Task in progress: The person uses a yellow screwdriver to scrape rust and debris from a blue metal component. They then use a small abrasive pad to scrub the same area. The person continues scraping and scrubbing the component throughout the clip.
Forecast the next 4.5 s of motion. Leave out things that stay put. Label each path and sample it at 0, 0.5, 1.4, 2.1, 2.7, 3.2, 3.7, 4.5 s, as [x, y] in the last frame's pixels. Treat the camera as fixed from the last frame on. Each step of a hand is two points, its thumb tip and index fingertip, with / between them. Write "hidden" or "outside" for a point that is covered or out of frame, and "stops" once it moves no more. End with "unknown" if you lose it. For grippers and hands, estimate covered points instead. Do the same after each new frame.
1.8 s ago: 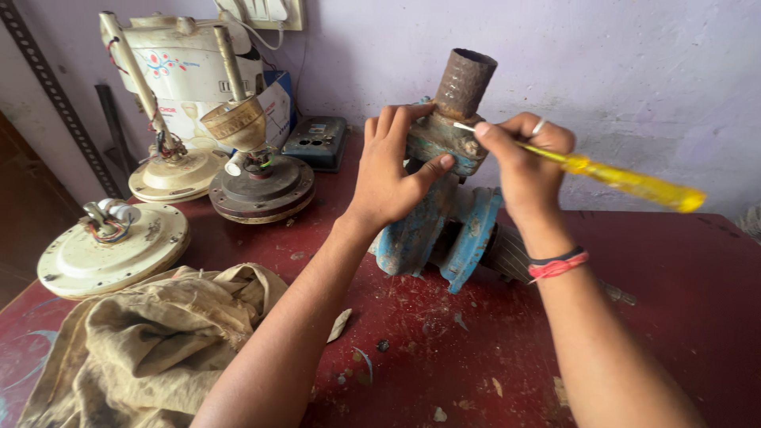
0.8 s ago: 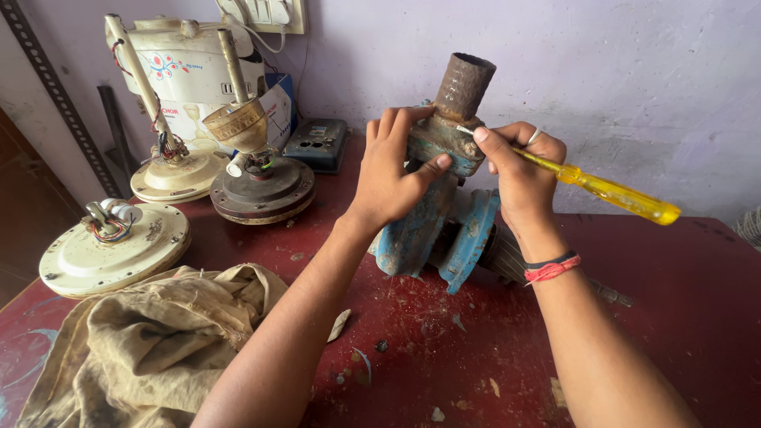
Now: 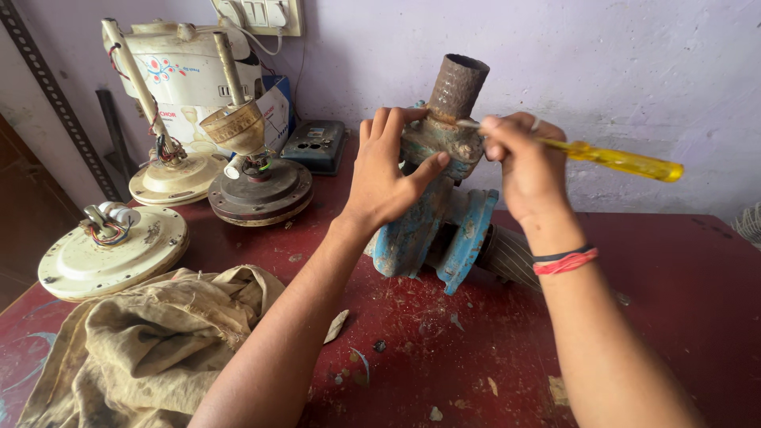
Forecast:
yellow screwdriver: [577, 150] [590, 155] [582, 157] [585, 143] [584, 140] [562, 157] [573, 191] [566, 185]
right hand: [490, 125]/[494, 136] [495, 141]/[489, 140] [487, 146]/[489, 145] [483, 143]/[486, 146] [472, 138]/[476, 146] [476, 140]/[479, 144] [478, 160]/[482, 155] [474, 151]/[477, 154]

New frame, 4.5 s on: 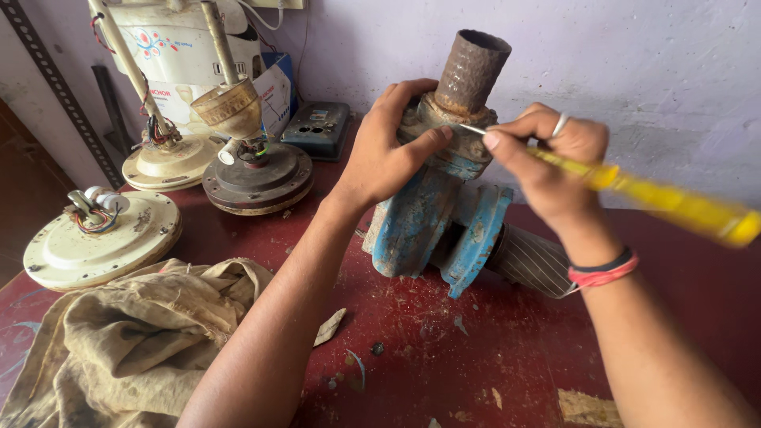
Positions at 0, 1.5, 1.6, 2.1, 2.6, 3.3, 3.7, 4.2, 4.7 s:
yellow screwdriver: [603, 177] [548, 219] [532, 230] [529, 235] [517, 231] [603, 176] [583, 190] [534, 208] [570, 180]
left hand: [448, 134]/[436, 83] [447, 132]/[434, 83] [448, 132]/[434, 82] [447, 133]/[435, 82] [448, 131]/[436, 78] [458, 130]/[467, 110] [425, 94]/[427, 85] [433, 121]/[440, 91] [431, 125]/[445, 93]
right hand: [493, 135]/[496, 139] [475, 140]/[484, 141] [469, 142]/[479, 139] [473, 140]/[480, 146] [471, 138]/[483, 138] [492, 133]/[497, 141] [483, 134]/[487, 137] [472, 128]/[480, 136] [477, 122]/[480, 137]

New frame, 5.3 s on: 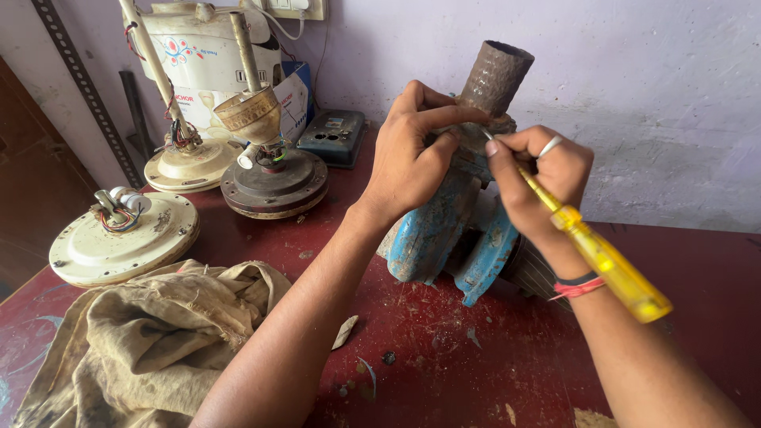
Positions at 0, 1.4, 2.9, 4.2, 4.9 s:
yellow screwdriver: [566, 218] [614, 178] [547, 206] [616, 175] [590, 199]
left hand: [450, 139]/[481, 111] [455, 138]/[467, 108] [455, 138]/[466, 106] [454, 139]/[468, 108] [450, 138]/[464, 118]
right hand: [496, 139]/[501, 149] [510, 129]/[515, 145] [476, 138]/[485, 140] [507, 125]/[509, 142] [492, 146]/[495, 167]

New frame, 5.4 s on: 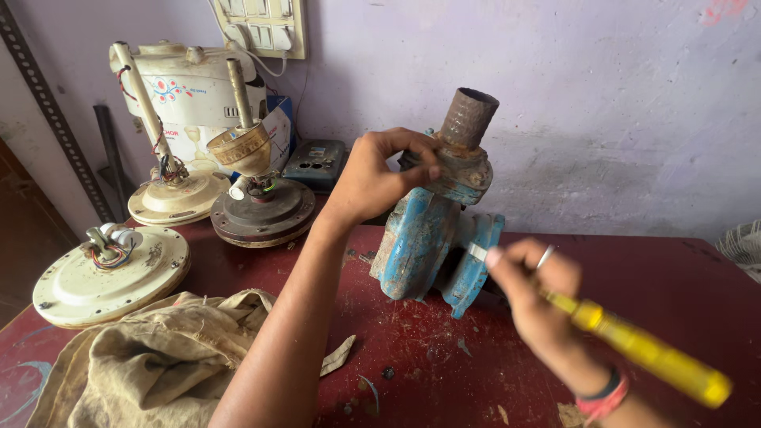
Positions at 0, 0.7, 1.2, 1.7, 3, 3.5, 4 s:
yellow screwdriver: [587, 315] [513, 370] [471, 389] [412, 378] [407, 356] stops
rusty blue metal pump: [438, 233] [454, 224] [450, 228] [451, 236] stops
small dark scraping tool: hidden hidden hidden hidden hidden [484, 346] [536, 148]
left hand: [439, 177]/[441, 162] [424, 161]/[426, 138] [425, 156]/[425, 139] [424, 160]/[435, 153] [451, 197]/[439, 164] [454, 198]/[442, 165] [457, 187]/[440, 163]
right hand: [497, 254]/[499, 273] [457, 331]/[458, 329] [443, 375]/[474, 374] [438, 387]/[460, 372] [504, 342]/[505, 316] [507, 341]/[501, 339] [522, 141]/[521, 141]

